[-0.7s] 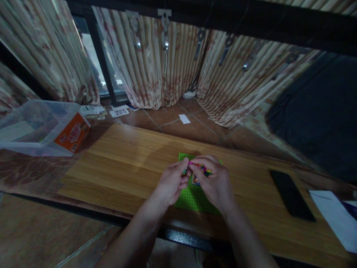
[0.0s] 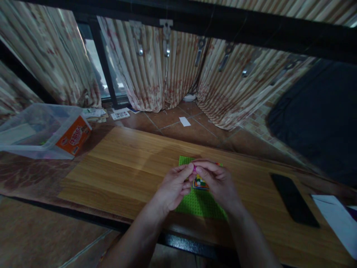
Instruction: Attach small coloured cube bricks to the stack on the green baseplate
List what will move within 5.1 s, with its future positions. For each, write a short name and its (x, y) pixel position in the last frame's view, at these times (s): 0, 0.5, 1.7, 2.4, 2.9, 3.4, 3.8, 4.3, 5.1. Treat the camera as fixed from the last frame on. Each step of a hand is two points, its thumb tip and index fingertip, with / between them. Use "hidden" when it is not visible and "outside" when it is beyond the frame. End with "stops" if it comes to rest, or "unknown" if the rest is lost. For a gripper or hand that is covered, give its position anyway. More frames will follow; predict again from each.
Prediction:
magenta cube brick: (195, 169) (202, 162) (197, 163) stops
yellow cube brick: hidden hidden hidden hidden hidden (189, 169) (204, 163) (203, 162) (202, 165)
left hand: (197, 164)/(195, 174) (191, 163)/(192, 169) (189, 163)/(191, 170) (181, 162)/(186, 166) (176, 157)/(188, 156) (178, 157)/(192, 156) (177, 159)/(187, 160) (179, 164)/(186, 165) (184, 166)/(191, 167)
right hand: (196, 169)/(191, 167) (207, 163)/(203, 162) (201, 164)/(196, 164) (202, 164)/(198, 163) (191, 173)/(187, 171) (191, 171)/(188, 169) (206, 164)/(203, 163) (207, 164)/(203, 165) (204, 163)/(198, 163)

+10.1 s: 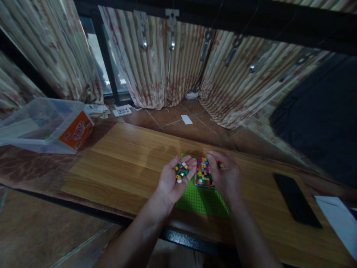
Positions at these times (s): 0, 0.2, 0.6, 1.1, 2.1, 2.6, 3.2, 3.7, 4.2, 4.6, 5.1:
white cube brick: (180, 181) (180, 180) (179, 179) (181, 177) (205, 163) (205, 162) (210, 162) (206, 161) hidden hidden hidden
yellow cube brick: hidden hidden hidden hidden hidden hidden hidden hidden (190, 165) (192, 167) (213, 161)
left hand: (180, 158)/(189, 158) (178, 155)/(189, 155) (173, 152)/(188, 153) (176, 153)/(187, 152) (176, 155)/(183, 156) (176, 155)/(183, 156) (175, 155)/(183, 156) (176, 155)/(185, 156) (178, 153)/(193, 153) (182, 154)/(196, 154) (178, 160)/(184, 160)
right hand: (209, 156)/(206, 154) (200, 164)/(195, 162) (182, 181)/(180, 182) (183, 178)/(181, 180) (209, 162)/(205, 161) (209, 162)/(203, 163) (214, 162)/(207, 162) (214, 165)/(204, 164) (197, 168)/(191, 165) (194, 167)/(190, 166) (215, 162)/(211, 162)

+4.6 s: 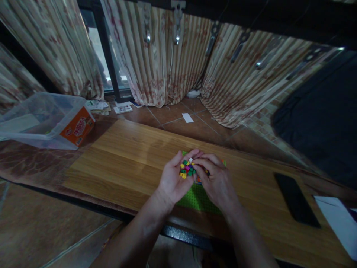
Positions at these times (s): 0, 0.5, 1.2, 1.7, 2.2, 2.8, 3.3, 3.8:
handful of small coloured cube bricks: (187, 170) (180, 169) (180, 170) (180, 170) (184, 170) (189, 173) (182, 170) (184, 170)
yellow cube brick: (193, 165) (214, 159) (210, 158) (209, 159) hidden hidden hidden hidden
white cube brick: (191, 160) (181, 163) (181, 164) (181, 164) (187, 163) (192, 164) (218, 159) (212, 160)
left hand: (183, 152)/(198, 151) (179, 157)/(185, 157) (181, 157)/(185, 158) (181, 158)/(186, 158) (183, 154)/(196, 156) (185, 154)/(199, 157) (180, 153)/(192, 156) (182, 154)/(194, 157)
right hand: (195, 164)/(191, 164) (217, 160)/(213, 160) (214, 160)/(211, 159) (211, 157)/(209, 157) (214, 156)/(211, 154) (196, 165)/(191, 163) (222, 160)/(218, 161) (215, 161)/(211, 162)

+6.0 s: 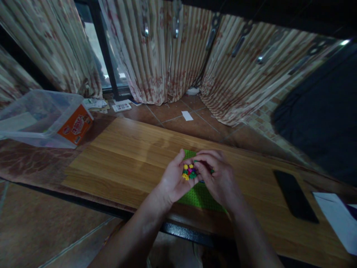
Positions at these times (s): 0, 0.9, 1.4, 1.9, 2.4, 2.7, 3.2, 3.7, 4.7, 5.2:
handful of small coloured cube bricks: (189, 172) (175, 167) (179, 167) (181, 167) (185, 164) (185, 163) (185, 166) hidden hidden hidden
green cube brick: (194, 162) (216, 157) (213, 156) (213, 157) hidden hidden hidden hidden hidden hidden
red cube brick: hidden hidden hidden hidden hidden (186, 166) (191, 164) (195, 161) stops
left hand: (184, 151)/(199, 158) (173, 157)/(176, 156) (180, 158)/(181, 156) (180, 155)/(184, 155) (177, 148)/(191, 148) (178, 148)/(193, 148) (183, 151)/(195, 150) (198, 155)/(196, 165) (193, 158)/(194, 163) (193, 159)/(195, 163)
right hand: (198, 162)/(193, 161) (218, 159)/(215, 157) (214, 159)/(215, 157) (213, 160)/(215, 155) (203, 165)/(200, 162) (190, 169)/(187, 169) (191, 167)/(185, 166) (200, 163)/(193, 161) (226, 157)/(223, 154) (218, 159)/(216, 159)

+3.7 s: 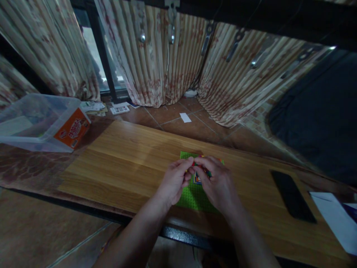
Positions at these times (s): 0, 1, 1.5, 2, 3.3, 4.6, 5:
red cube brick: (193, 163) (191, 163) (191, 164) (192, 164) (199, 161) (217, 160) (218, 159)
left hand: (196, 158)/(194, 167) (191, 160)/(192, 165) (191, 162)/(193, 165) (192, 162)/(193, 167) (198, 162)/(200, 168) (190, 161)/(193, 163) (189, 162)/(193, 163)
right hand: (197, 166)/(191, 163) (224, 158)/(220, 156) (216, 161)/(214, 160) (213, 162)/(215, 156) (203, 164)/(199, 162) (219, 161)/(215, 160) (221, 160)/(218, 160)

